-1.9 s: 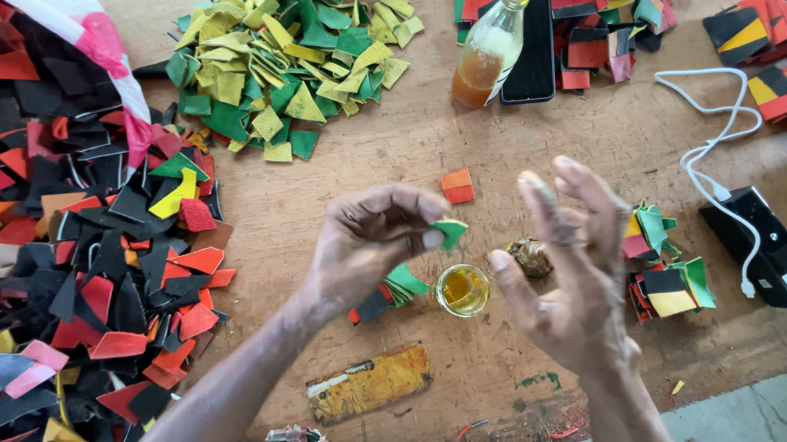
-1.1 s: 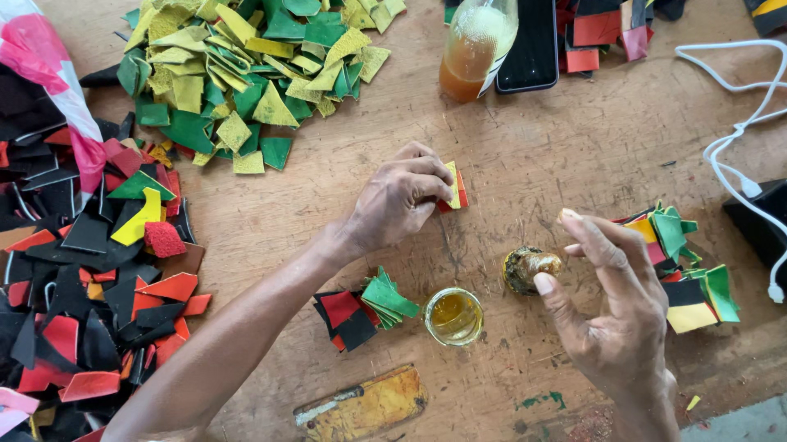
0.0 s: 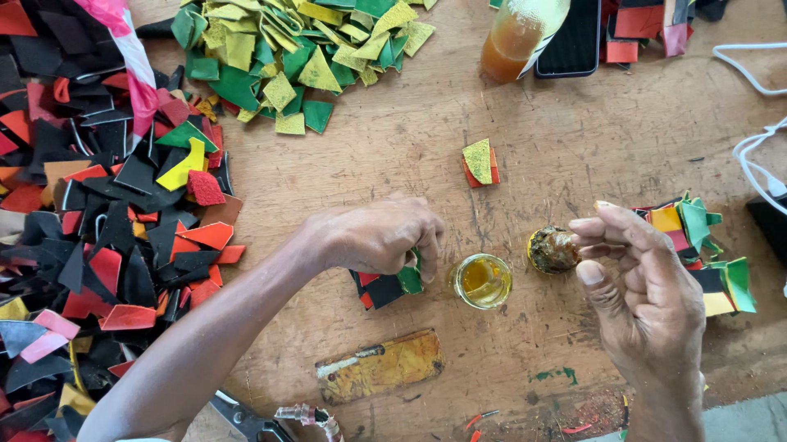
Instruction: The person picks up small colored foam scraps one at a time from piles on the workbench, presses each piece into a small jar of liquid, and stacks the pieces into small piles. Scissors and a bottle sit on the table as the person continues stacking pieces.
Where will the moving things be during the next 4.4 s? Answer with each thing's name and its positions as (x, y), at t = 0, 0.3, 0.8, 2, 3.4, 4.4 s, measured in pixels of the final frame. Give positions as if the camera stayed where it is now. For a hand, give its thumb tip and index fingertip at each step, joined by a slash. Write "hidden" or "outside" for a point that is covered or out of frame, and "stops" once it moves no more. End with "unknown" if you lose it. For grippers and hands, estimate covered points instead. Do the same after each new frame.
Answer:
red and black foam piece: (380, 286) (380, 286) (379, 277) (390, 259) (452, 286) (436, 223)
left hand: (395, 263)/(426, 281) (400, 264)/(434, 281) (389, 316)/(363, 235) (382, 289)/(366, 250) (436, 313)/(436, 278) (425, 243)/(417, 212)
right hand: (584, 266)/(609, 209) (565, 287)/(584, 228) (490, 334)/(487, 277) (472, 401)/(480, 312) (447, 357)/(469, 277) (468, 374)/(468, 318)

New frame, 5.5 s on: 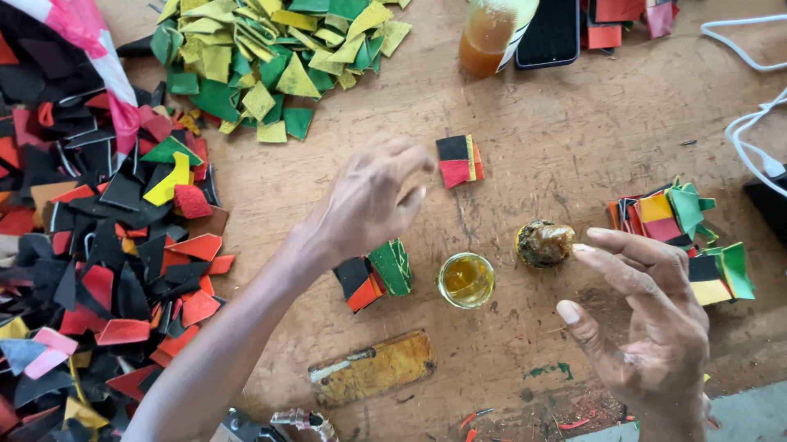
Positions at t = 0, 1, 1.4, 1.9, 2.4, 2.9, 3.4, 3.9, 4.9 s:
narrow green and yellow foam strip: hidden (355, 335) (346, 367) (387, 355) (392, 302) (403, 303) (395, 273) (415, 292) (460, 157)
left hand: (419, 193)/(426, 173) (336, 385)/(373, 320) (361, 390)/(369, 379) (391, 376)/(399, 351) (370, 319)/(380, 282) (378, 320)/(387, 283) (373, 289)/(376, 255) (392, 311)/(396, 272) (444, 169)/(459, 158)
right hand: (559, 302)/(585, 250) (472, 347)/(456, 285) (468, 336)/(461, 285) (478, 365)/(478, 319) (435, 420)/(438, 323) (420, 398)/(400, 338) (422, 376)/(409, 322) (424, 342)/(416, 283) (543, 287)/(566, 235)

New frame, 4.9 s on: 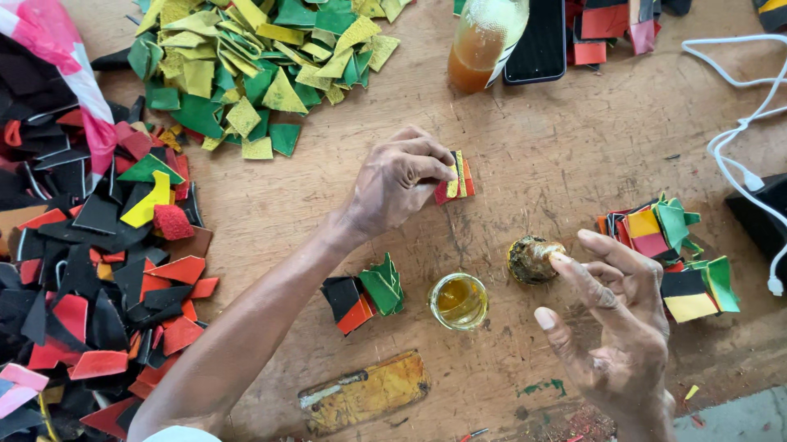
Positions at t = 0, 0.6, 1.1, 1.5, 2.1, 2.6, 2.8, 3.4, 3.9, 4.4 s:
black and red-orange foam piece: (348, 303) (348, 303) (348, 303) (344, 310) (347, 313) (382, 341) (377, 331) (403, 347) (406, 341) (418, 225)
left hand: (436, 188)/(451, 178) (376, 242)/(383, 234) (350, 351)/(330, 284) (342, 349)/(329, 295) (332, 346)/(334, 281) (359, 369)/(363, 323) (355, 359)/(357, 316) (382, 373)/(383, 326) (387, 364)/(388, 317) (405, 238)/(414, 232)
right hand: (540, 310)/(562, 259) (481, 383)/(471, 310) (448, 353)/(444, 302) (467, 381)/(461, 330) (439, 441)/(440, 360) outside/(386, 346) outside/(371, 424) (406, 424)/(407, 362) (411, 420)/(410, 363) (500, 348)/(536, 269)

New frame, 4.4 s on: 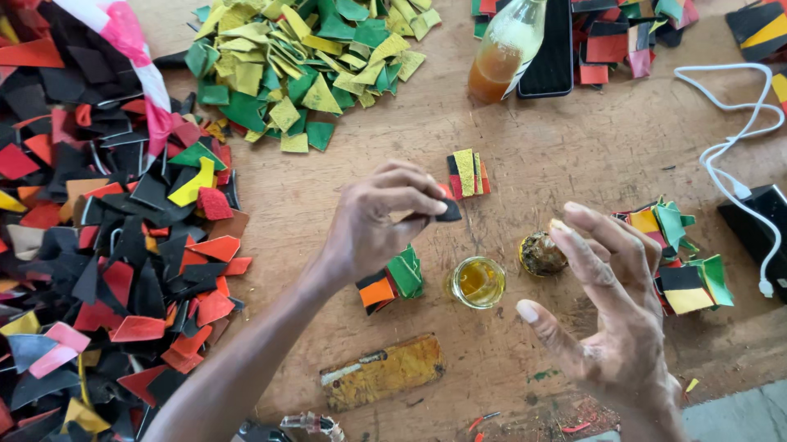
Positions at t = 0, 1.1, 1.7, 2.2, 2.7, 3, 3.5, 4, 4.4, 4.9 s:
black and red-orange foam piece: (446, 206) (453, 173) stops
small green and yellow foam strip: hidden hidden hidden (396, 281) (416, 303) (427, 316) (411, 287) (424, 288) (441, 192) (464, 168)
left hand: (434, 218)/(444, 210) (411, 274)/(407, 240) (407, 305)/(417, 243) (387, 294)/(389, 281) (407, 312)/(404, 286) (413, 322)/(414, 291) (399, 298)/(398, 270) (411, 294)/(410, 267) (430, 207)/(438, 199) (448, 185)/(460, 180)
right hand: (523, 307)/(557, 232) (511, 355)/(503, 289) (466, 332)/(465, 282) (498, 357)/(500, 312) (451, 407)/(457, 307) (436, 401)/(434, 303) (436, 410)/(416, 369) (432, 369)/(434, 305) (498, 348)/(498, 303) (524, 318)/(527, 270)

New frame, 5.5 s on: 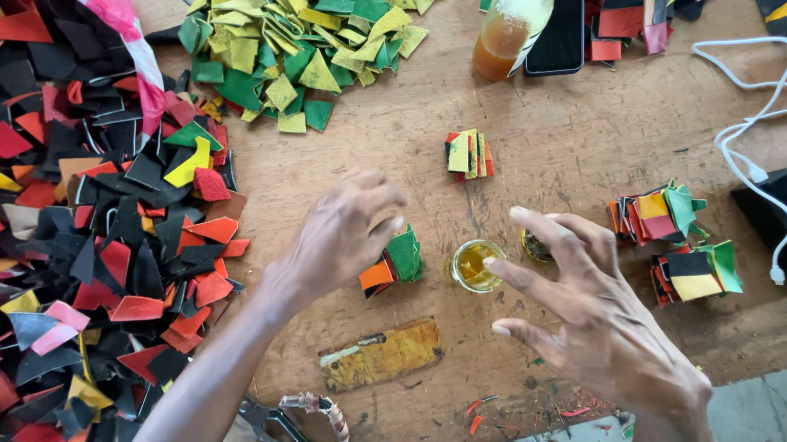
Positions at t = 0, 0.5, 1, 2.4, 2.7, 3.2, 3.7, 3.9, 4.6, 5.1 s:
black and orange foam piece: (375, 276) (374, 269) (360, 260) (415, 295) (398, 271) (424, 174) (457, 146) (457, 147) (443, 160) (443, 160)
left hand: (396, 225)/(398, 208) (375, 297)/(365, 243) (363, 289)/(361, 232) (405, 309)/(404, 271) (392, 285)/(387, 248) (420, 187)/(426, 176) (439, 168)/(449, 160) (428, 172)/(445, 164) (404, 284)/(422, 235) (399, 295)/(383, 269)
right hand: (501, 334)/(492, 271) (470, 314)/(468, 267) (528, 334)/(542, 279) (424, 354)/(429, 282) (420, 359)/(415, 304) (505, 319)/(508, 278) (536, 293)/(552, 247) (546, 293)/(560, 247) (487, 321)/(475, 266) (500, 325)/(494, 278)

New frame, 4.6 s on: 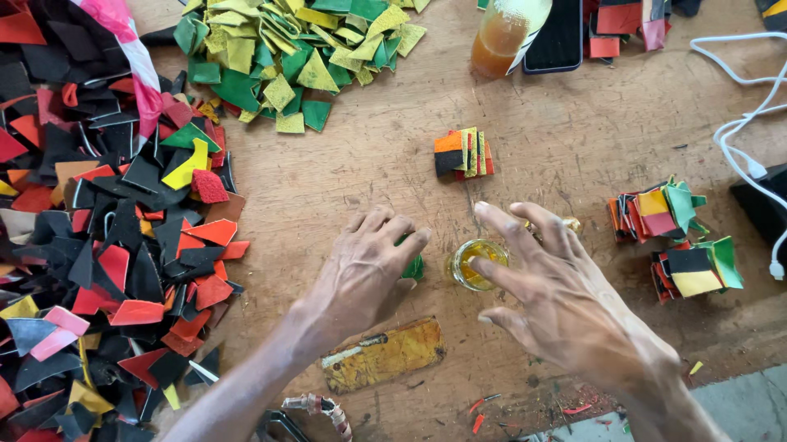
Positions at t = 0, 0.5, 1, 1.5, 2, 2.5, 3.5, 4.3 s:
tapered green and yellow foam scrap: hidden (368, 271) (389, 262) (413, 299) (404, 283) (398, 275) (448, 143) (455, 150)
left hand: (407, 284)/(424, 235) (402, 296)/(387, 271) (377, 264)/(380, 251) (400, 304)/(404, 274) (391, 286)/(389, 260) (386, 279)/(383, 251) (435, 164)/(441, 154) (447, 180)/(447, 163)
right hand: (490, 321)/(478, 265) (504, 324)/(497, 278) (527, 342)/(567, 275) (425, 386)/(424, 281) (421, 381)/(415, 308) (414, 396)/(414, 319) (519, 310)/(532, 255) (544, 313)/(555, 263)

